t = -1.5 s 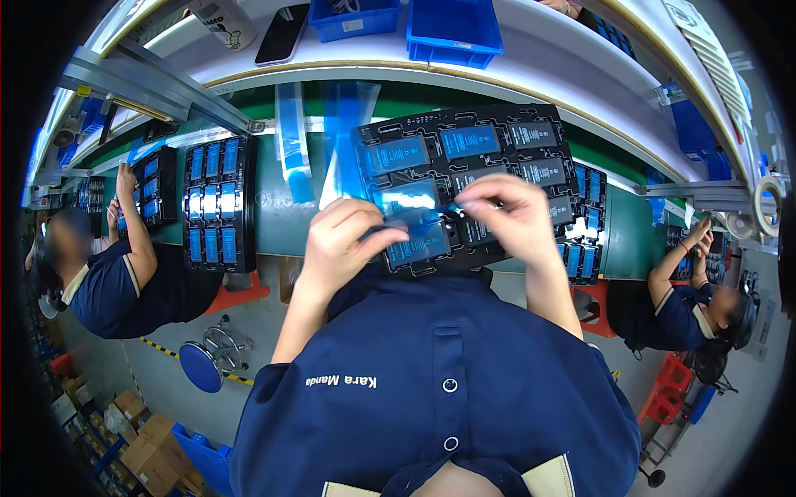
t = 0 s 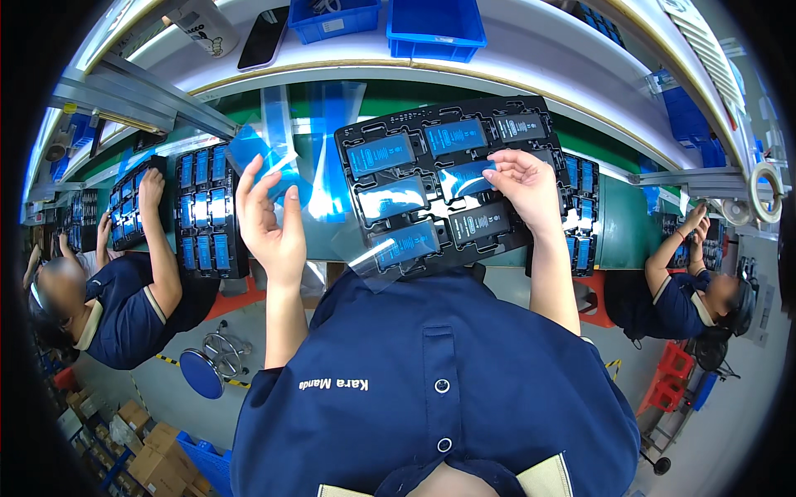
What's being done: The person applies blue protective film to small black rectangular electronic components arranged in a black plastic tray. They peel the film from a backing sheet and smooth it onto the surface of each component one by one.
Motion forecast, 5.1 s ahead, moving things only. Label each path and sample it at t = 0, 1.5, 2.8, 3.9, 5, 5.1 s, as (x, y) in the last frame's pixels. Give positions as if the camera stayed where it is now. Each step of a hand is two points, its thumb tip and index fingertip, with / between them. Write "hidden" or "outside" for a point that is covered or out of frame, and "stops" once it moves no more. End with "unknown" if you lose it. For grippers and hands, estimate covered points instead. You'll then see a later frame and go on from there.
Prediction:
clear film backing strip: (317, 214) (395, 256) (358, 259) (396, 288) (404, 263) (389, 269)
blue protective film: hidden (416, 249) (478, 221) stops
left hand: (291, 190)/(278, 173) (406, 277)/(388, 263) (359, 235)/(352, 232) (389, 249)/(393, 255) (391, 232)/(394, 221) (391, 229)/(396, 215)
right hand: (486, 175)/(488, 159) (453, 252)/(450, 240) (496, 219)/(499, 200) (414, 252)/(403, 214) (415, 249)/(419, 240) (410, 252)/(414, 243)

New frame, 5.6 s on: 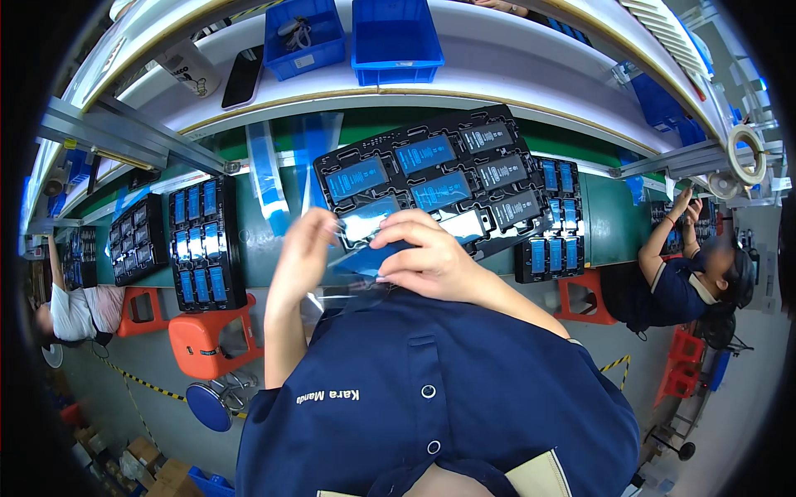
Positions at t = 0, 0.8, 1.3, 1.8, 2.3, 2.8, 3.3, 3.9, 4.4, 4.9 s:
clear film backing strip: (346, 283) (264, 316) (257, 316) (244, 323) (261, 310) (305, 300) hidden hidden hidden hidden
blue protective film: (373, 260) (433, 194) (432, 192) (432, 191) (433, 191) (484, 141) (488, 127) (492, 120) stops
left hand: (326, 223)/(328, 228) (263, 329)/(270, 330) (258, 324)/(260, 325) (247, 328)/(251, 329) (257, 319)/(260, 319) (363, 297)/(369, 287) (353, 306)/(355, 302) (346, 311)/(346, 309) stops
right hand: (386, 276)/(389, 269) (481, 177)/(486, 169) (480, 179)/(486, 171) (479, 178)/(484, 170) (480, 179)/(483, 171) (521, 146)/(522, 135) (508, 131)/(509, 120) (501, 136)/(503, 126) stops

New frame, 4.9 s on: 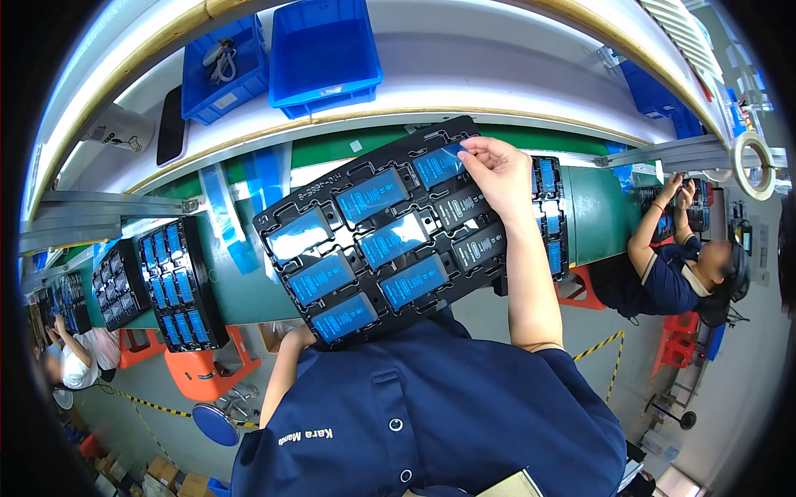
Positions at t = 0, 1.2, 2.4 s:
clear backing strip with blue films: (267, 199) (275, 220) hidden
left hand: (327, 331)/(329, 331) (289, 255)/(281, 243) outside
right hand: (464, 156)/(465, 143) (469, 139)/(473, 137) (368, 246)/(368, 234)

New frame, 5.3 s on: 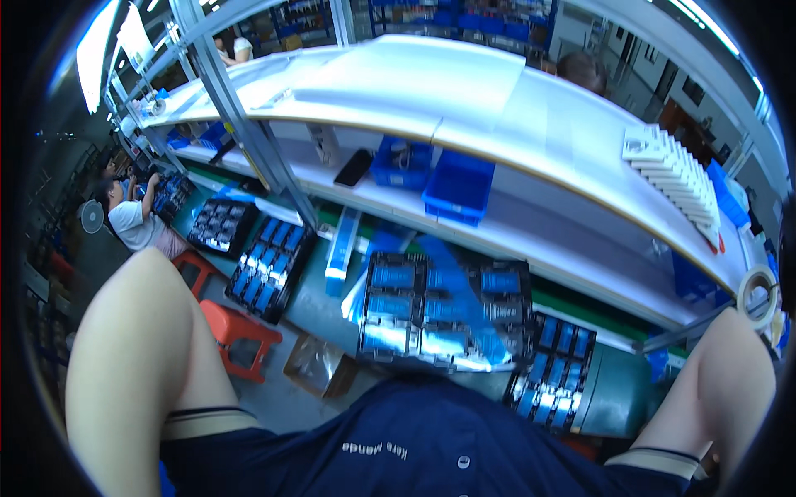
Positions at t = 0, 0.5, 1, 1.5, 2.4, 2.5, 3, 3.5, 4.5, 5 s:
clear backing strip with blue films: (460, 298) (460, 298) (460, 298) (460, 298) (450, 295) (450, 297) (444, 301) stops
blue protective film: hidden hidden hidden hidden hidden hidden (445, 323) (503, 308) (501, 310) (496, 311)

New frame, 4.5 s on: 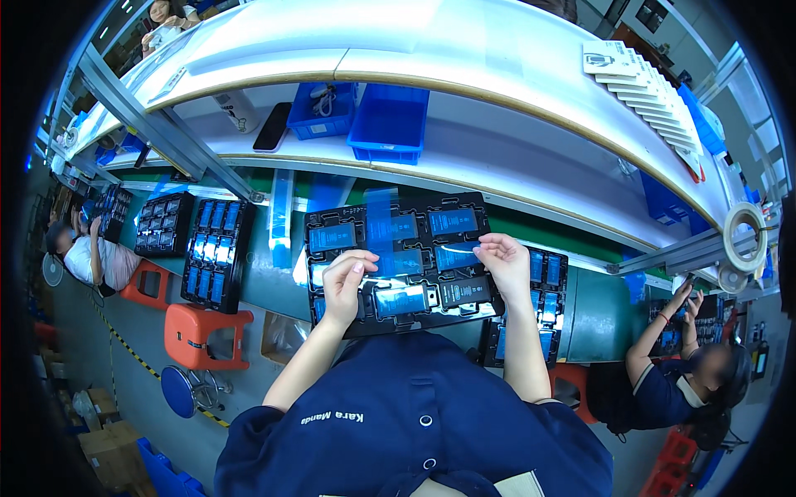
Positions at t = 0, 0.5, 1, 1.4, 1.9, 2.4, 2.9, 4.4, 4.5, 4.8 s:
black plastic tray of components: (402, 262) (402, 262) (402, 262) (402, 262) (402, 262) (402, 262) (402, 262) (403, 260) (406, 265) (457, 299)
clear backing strip with blue films: (388, 252) (389, 253) (386, 252) (383, 269) (390, 266) (384, 280) (384, 281) (283, 259) (280, 256) (274, 230)
blue protective film: (399, 262) (399, 262) (399, 262) (399, 262) (399, 262) (399, 262) (399, 262) (396, 263) (399, 266) (458, 297)
blue protective film: (400, 299) (400, 299) (400, 299) (400, 299) (400, 299) (400, 299) (400, 299) (401, 303) (401, 306) (443, 332)
blue protective film: (453, 221) (453, 221) (453, 221) (453, 221) (453, 221) (453, 221) (453, 221) (458, 214) (466, 223) (525, 289)
blue protective film: (458, 255) (453, 256) (459, 254) (459, 254) (459, 254) (459, 254) (459, 254) (464, 252) (470, 262) (515, 321)
blue protective film: hidden hidden hidden (392, 266) (440, 273) (464, 290) (463, 290) (469, 294) (472, 303) (499, 355)
left hand: (358, 264)/(373, 271) (375, 267)/(377, 262) (383, 273)/(378, 239) (387, 274)/(383, 245) (361, 265)/(378, 275) (349, 255)/(371, 273) (354, 256)/(372, 274) (308, 264)/(302, 244) (312, 266)/(306, 242) (320, 249)/(314, 226)
right hand: (474, 251)/(479, 239) (473, 252)/(477, 239) (396, 265)/(394, 235) (401, 278)/(400, 255) (463, 274)/(462, 263) (481, 286)/(484, 274) (479, 288)/(482, 275) (498, 268)/(501, 250) (501, 280)/(504, 263) (530, 339)/(535, 317)

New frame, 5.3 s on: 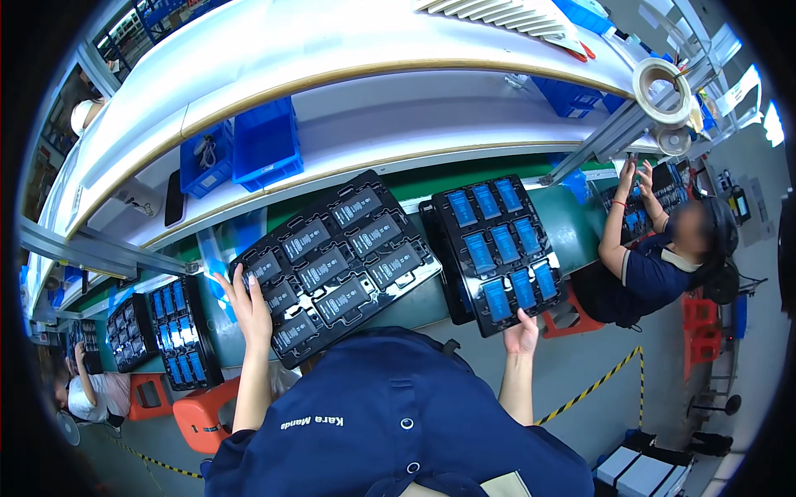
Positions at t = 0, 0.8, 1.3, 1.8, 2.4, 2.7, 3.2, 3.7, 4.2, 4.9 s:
black plastic tray of components: (500, 252) (477, 251) (477, 251) (471, 253) stops
clear backing strip with blue films: (224, 292) (209, 301) (197, 286) (211, 273) (254, 345) (260, 360) (277, 362) (265, 380) (280, 373) (282, 373)
blue protective film: (504, 244) (480, 246) (480, 245) (475, 246) hidden hidden hidden hidden hidden hidden
blue protective film: (522, 288) (493, 286) (493, 286) hidden hidden hidden hidden hidden hidden hidden
blue protective film: (509, 195) (488, 204) (487, 205) (483, 206) hidden hidden hidden hidden hidden hidden
blue protective film: (527, 236) (500, 239) (500, 239) (495, 241) hidden hidden hidden hidden hidden hidden
blue protective film: (545, 281) (512, 280) (513, 280) (510, 281) hidden hidden hidden hidden hidden hidden
blue protective film: hidden hidden hidden hidden (257, 341) (262, 355) (287, 351) (309, 329) stops
left hand: (251, 280)/(239, 266) (200, 296)/(198, 286) (201, 303)/(182, 291) (219, 299)/(193, 276) (261, 354)/(242, 339) (260, 354)/(251, 343) (276, 356)/(266, 357) (263, 368)/(260, 365) (281, 373)/(280, 368) (281, 370)/(280, 368)
right hand: (518, 310)/(527, 290) (488, 301)/(494, 313) (488, 301)/(495, 316) (472, 274)/(481, 275) (270, 345)/(266, 339) (273, 354)/(270, 344) (297, 337)/(294, 332) (320, 316)/(318, 305) stops

